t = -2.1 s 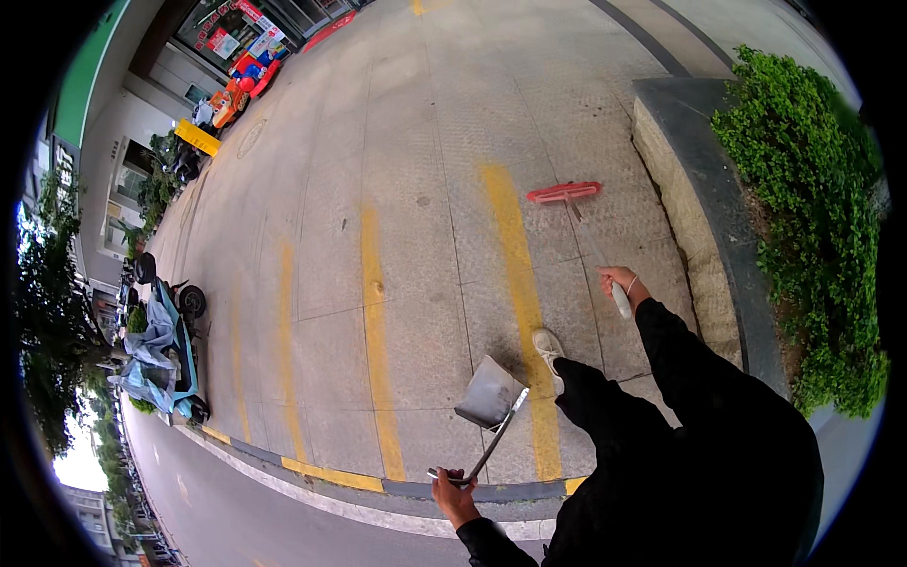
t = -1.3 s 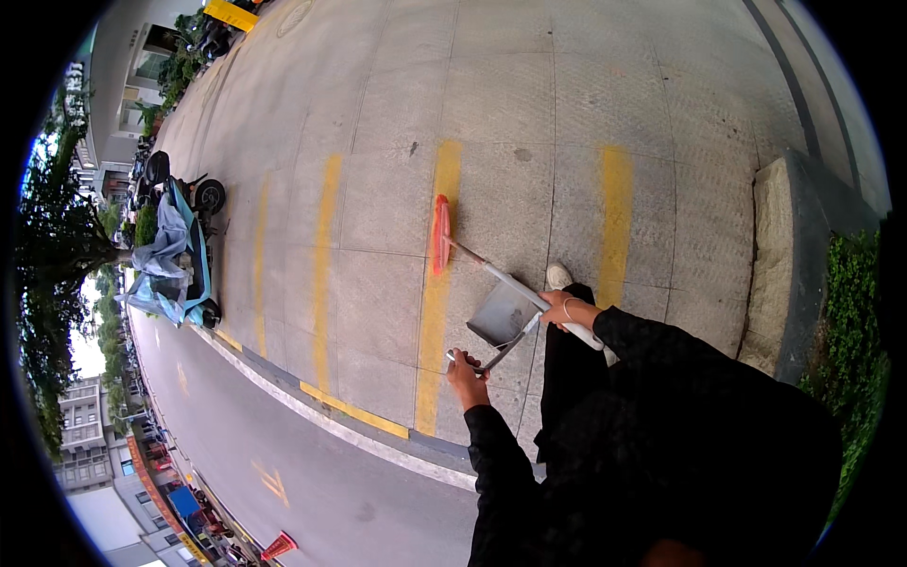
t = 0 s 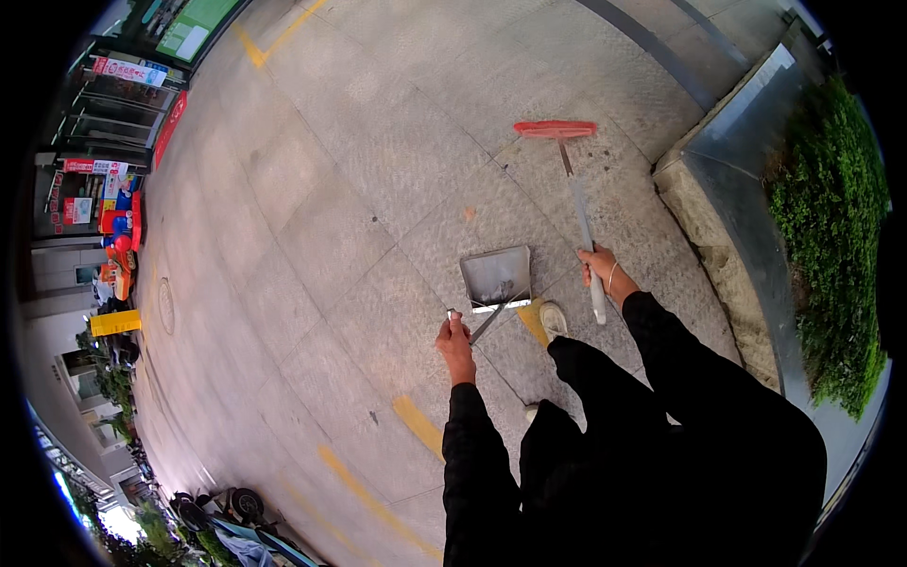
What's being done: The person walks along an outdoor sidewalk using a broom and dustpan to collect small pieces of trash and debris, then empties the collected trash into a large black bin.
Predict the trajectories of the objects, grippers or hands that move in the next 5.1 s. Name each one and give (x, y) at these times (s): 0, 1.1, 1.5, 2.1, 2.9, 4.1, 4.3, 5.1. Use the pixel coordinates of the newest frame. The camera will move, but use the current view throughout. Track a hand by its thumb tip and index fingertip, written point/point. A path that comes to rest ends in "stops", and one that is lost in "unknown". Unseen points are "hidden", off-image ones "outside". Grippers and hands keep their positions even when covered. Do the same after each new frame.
red broom with silver handle: (556, 132) (368, 260) (307, 301) (262, 331) (211, 321) (155, 363) (151, 368) (143, 370)
long-handled metal dustpan: (497, 278) (401, 311) (348, 335) (302, 365) (240, 366) (180, 385) (173, 392) (161, 390)
left hand: (455, 315)/(464, 318) (371, 333)/(388, 332) (333, 351)/(347, 349) (297, 370)/(309, 369) (238, 387)/(246, 384) (179, 420)/(183, 416) (172, 415)/(175, 411) (166, 421)/(167, 417)
right hand: (583, 253)/(585, 253) (512, 343)/(514, 327) (445, 348)/(452, 333) (333, 336)/(341, 325) (227, 303)/(240, 295) (150, 316)/(151, 312) (148, 324)/(148, 320) (141, 345)/(144, 342)

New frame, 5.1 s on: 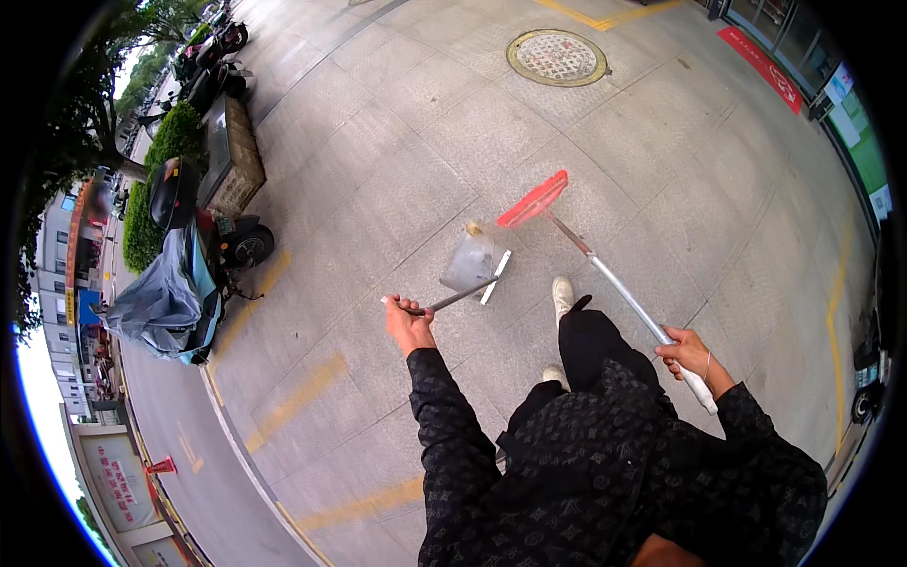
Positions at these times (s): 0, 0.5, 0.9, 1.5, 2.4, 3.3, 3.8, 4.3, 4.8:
red broom with silver handle: (534, 200) (486, 79) (427, 39) (431, 54) (298, 11) outside outside outside outside
long-handled metal dustpan: (473, 262) (387, 143) (336, 71) (302, 43) (285, 23) outside outside outside outside
left hand: (384, 298)/(398, 299) (355, 152)/(366, 160) (307, 99)/(318, 101) (279, 62)/(286, 63) (277, 27)/(281, 28) (278, 0)/(282, 0) outside outside outside
right hand: (658, 352)/(654, 338) (555, 132)/(563, 133) (453, 46)/(457, 47) (436, 45)/(435, 47) (326, 5)/(329, 7) outside outside outside outside

